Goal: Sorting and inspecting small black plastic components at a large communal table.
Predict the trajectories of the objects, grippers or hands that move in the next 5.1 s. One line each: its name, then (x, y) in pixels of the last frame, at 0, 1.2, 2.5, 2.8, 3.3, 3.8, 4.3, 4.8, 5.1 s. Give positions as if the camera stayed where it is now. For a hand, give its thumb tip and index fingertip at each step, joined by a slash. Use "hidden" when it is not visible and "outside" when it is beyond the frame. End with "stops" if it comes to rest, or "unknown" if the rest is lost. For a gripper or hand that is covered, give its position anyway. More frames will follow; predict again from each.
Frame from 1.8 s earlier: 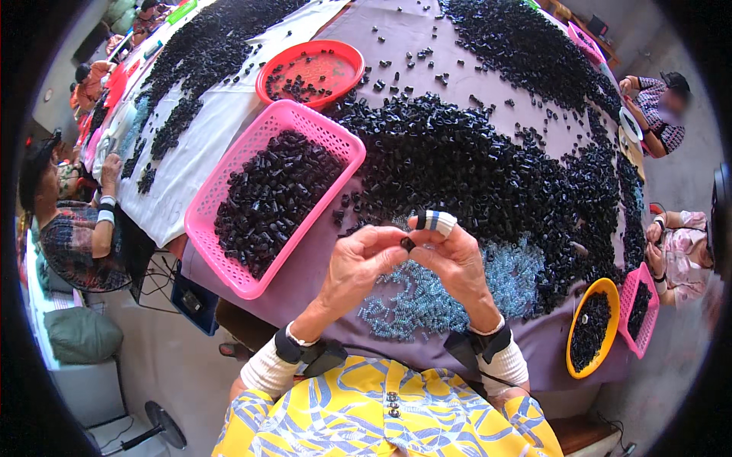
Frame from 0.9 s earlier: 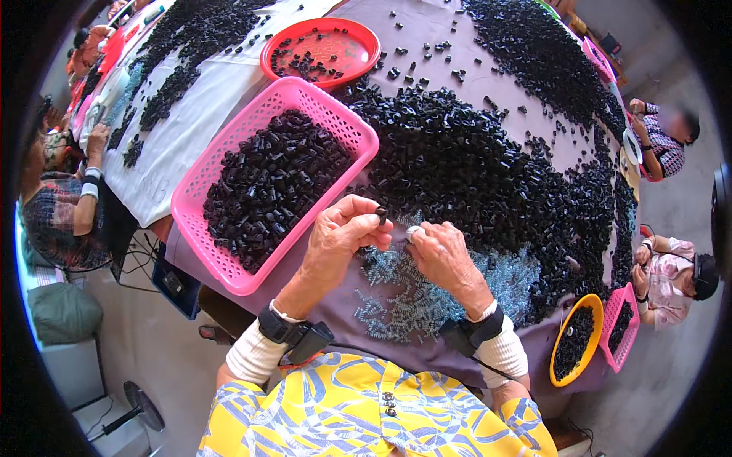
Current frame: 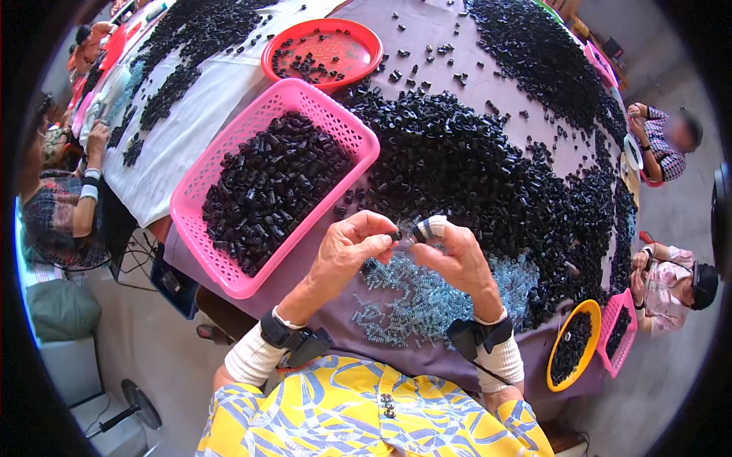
small black plastic clip piece: (396, 234) (403, 243) (347, 207) (356, 211) (381, 217) (411, 222) (408, 219) (411, 207) (417, 205)
small black plastic clip piece: hidden hidden hidden hidden (411, 241) (421, 231) (423, 224) (425, 217) (433, 204)
left hand: (386, 238)/(391, 231) (400, 251)/(405, 237) (344, 215)/(351, 202) (350, 218)/(357, 206) (379, 225)/(384, 213) (407, 229)/(411, 216) (410, 229)/(410, 211) (412, 218)/(414, 199) (417, 217)/(420, 195)
right hand: (413, 248)/(417, 241) (412, 248)/(420, 234) (398, 253)/(397, 251) (378, 272)/(370, 267) (409, 251)/(407, 242) (420, 241)/(427, 217) (420, 232)/(427, 219) (426, 230)/(432, 215) (437, 213)/(446, 199)

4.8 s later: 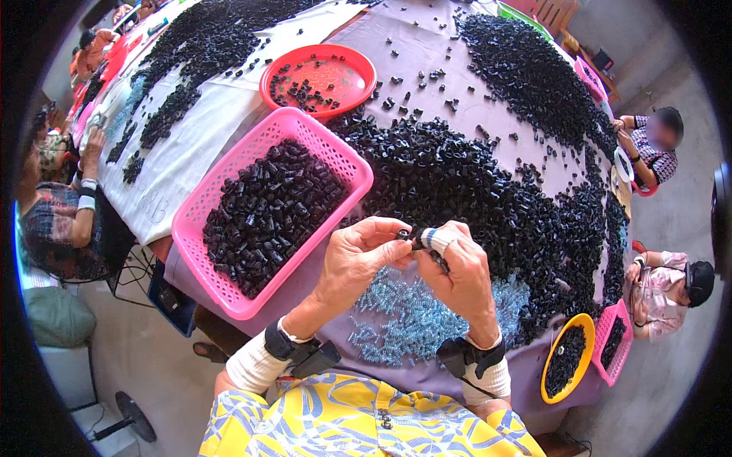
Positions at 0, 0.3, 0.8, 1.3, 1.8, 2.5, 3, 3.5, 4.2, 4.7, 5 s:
small black plastic clip piece: (404, 234) (410, 233) (409, 236) (410, 236) (410, 237) (417, 249) (419, 243) (418, 245) (413, 249) hidden hidden
left hand: (405, 245)/(407, 227) (410, 244)/(413, 222) (409, 245)/(414, 226) (409, 246)/(415, 226) (403, 247)/(413, 229) (404, 255)/(417, 239) (409, 243)/(418, 249) (405, 243)/(413, 251) (399, 240)/(413, 258) (258, 194)/(298, 198) (312, 218)/(335, 228)
right hand: (419, 256)/(424, 242) (428, 240)/(437, 227) (423, 243)/(430, 233) (428, 245)/(430, 231) (424, 250)/(428, 234) (428, 260)/(429, 249) (415, 253)/(430, 234) (405, 256)/(423, 245) (404, 261)/(418, 248) (372, 275)/(377, 265) (356, 272)/(354, 273)

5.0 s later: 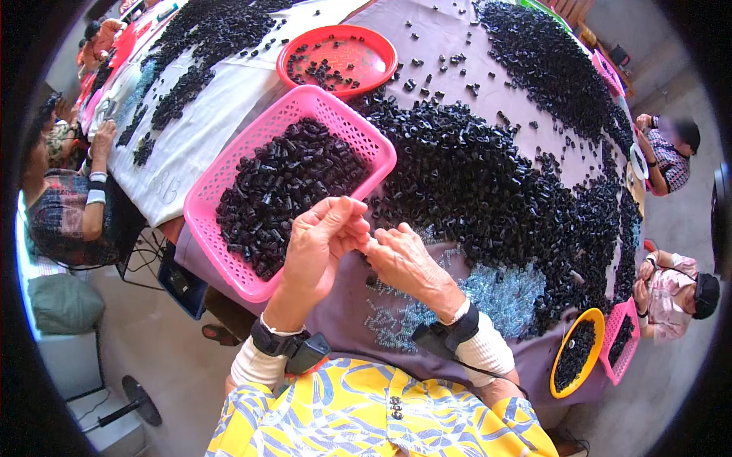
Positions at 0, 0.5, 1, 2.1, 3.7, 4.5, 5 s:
small black plastic clip piece: hidden (412, 216) (404, 215) (413, 233) (385, 202) (423, 213) (423, 212)
left hand: (334, 197)/(357, 208) (396, 220)/(406, 211) (394, 201)/(405, 207) (407, 244)/(414, 227) (383, 211)/(387, 194) (429, 221)/(431, 211) (425, 219)/(427, 207)
right hand: (374, 255)/(373, 255) (408, 230)/(414, 210) (417, 253)/(420, 250) (427, 239)/(431, 229) (368, 260)/(371, 254) (434, 233)/(449, 216) (435, 230)/(445, 218)

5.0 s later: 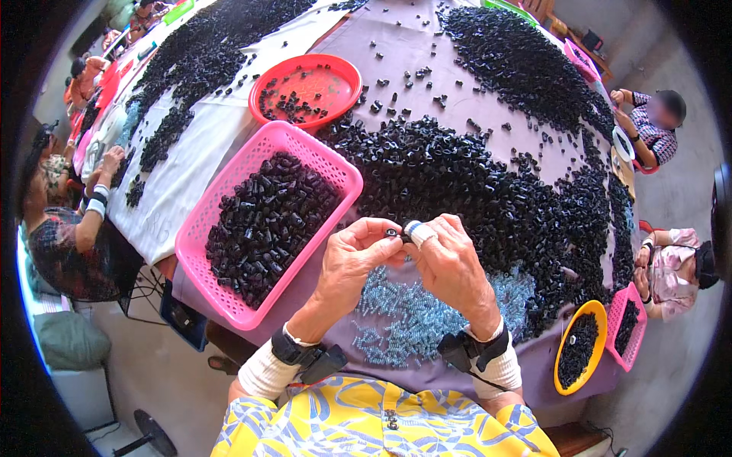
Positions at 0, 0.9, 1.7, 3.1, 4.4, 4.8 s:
small black plastic clip piece: (391, 233) (402, 240) (406, 244) (413, 254) (415, 251) (423, 252)
left hand: (393, 240)/(396, 227) (402, 249)/(404, 230) (403, 254)/(407, 234) (403, 265)/(415, 245) (402, 248)/(416, 252) (410, 252)/(422, 261)
right hand: (405, 249)/(413, 237) (415, 244)/(421, 229) (421, 253)/(424, 240) (422, 266)/(428, 261) (406, 263)/(419, 249) (412, 263)/(426, 254)

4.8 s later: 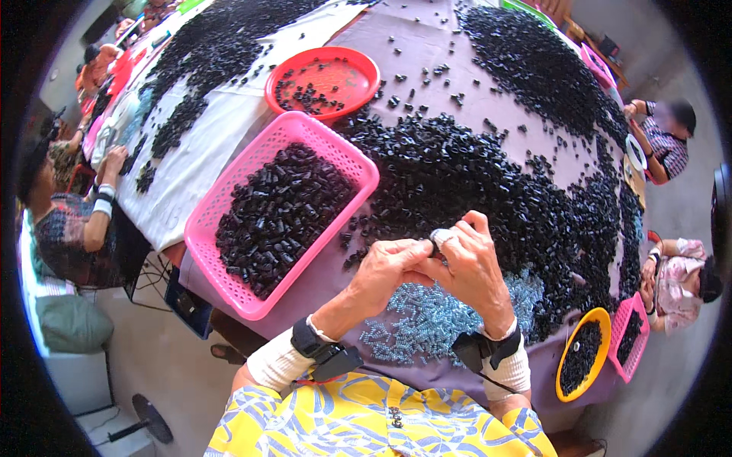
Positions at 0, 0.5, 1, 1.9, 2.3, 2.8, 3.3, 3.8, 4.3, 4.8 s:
small black plastic clip piece: (435, 248) (298, 180) hidden hidden hidden hidden hidden hidden hidden hidden
left hand: (422, 248)/(434, 257) (290, 188)/(319, 193) (367, 232)/(377, 234) (335, 225)/(345, 222) (328, 219)/(339, 216) (316, 219)/(328, 216) (337, 228)/(346, 226) (395, 251)/(398, 233) (393, 241)/(396, 231) (400, 250)/(403, 237)
right hand: (423, 259)/(438, 250) (441, 250)/(453, 233) (432, 266)/(430, 262) (385, 264)/(378, 245) (375, 285)/(370, 261) (353, 248)/(347, 242) (368, 248)/(370, 235) (406, 253)/(410, 240) (445, 275)/(445, 272) (434, 272)/(434, 270)

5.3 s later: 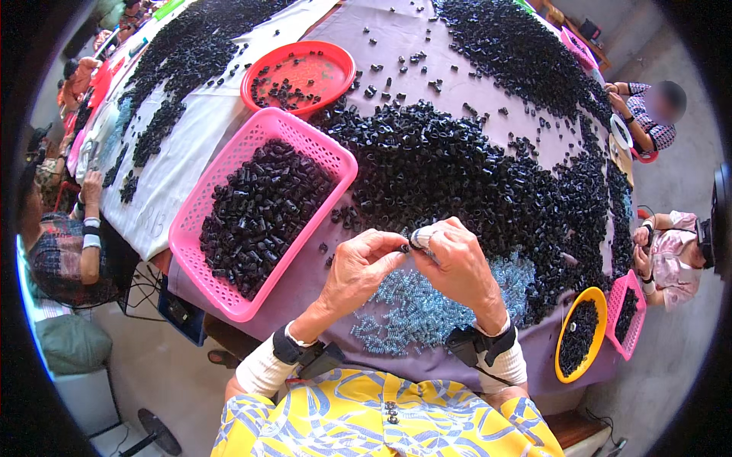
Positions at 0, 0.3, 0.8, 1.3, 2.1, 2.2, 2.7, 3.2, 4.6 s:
small black plastic clip piece: (405, 248) (403, 248) (396, 232) (386, 213) (358, 208) (359, 210) (385, 224) (393, 223) (406, 232)
small black plastic clip piece: hidden hidden hidden hidden hidden hidden (398, 230) (407, 230) (418, 231)
left hand: (402, 255)/(402, 240) (401, 257)/(403, 242) (394, 246)/(401, 230) (382, 226)/(386, 208) (357, 217)/(361, 202) (358, 218)/(361, 203) (383, 228)/(387, 219) (396, 231)/(399, 219) (404, 242)/(408, 223)
right hand: (417, 252)/(418, 244) (414, 256)/(416, 243) (408, 235)/(407, 212) (405, 228)/(407, 207) (386, 247)/(379, 243) (383, 245)/(377, 243) (400, 241)/(407, 232) (405, 243)/(416, 232) (416, 240)/(427, 230)

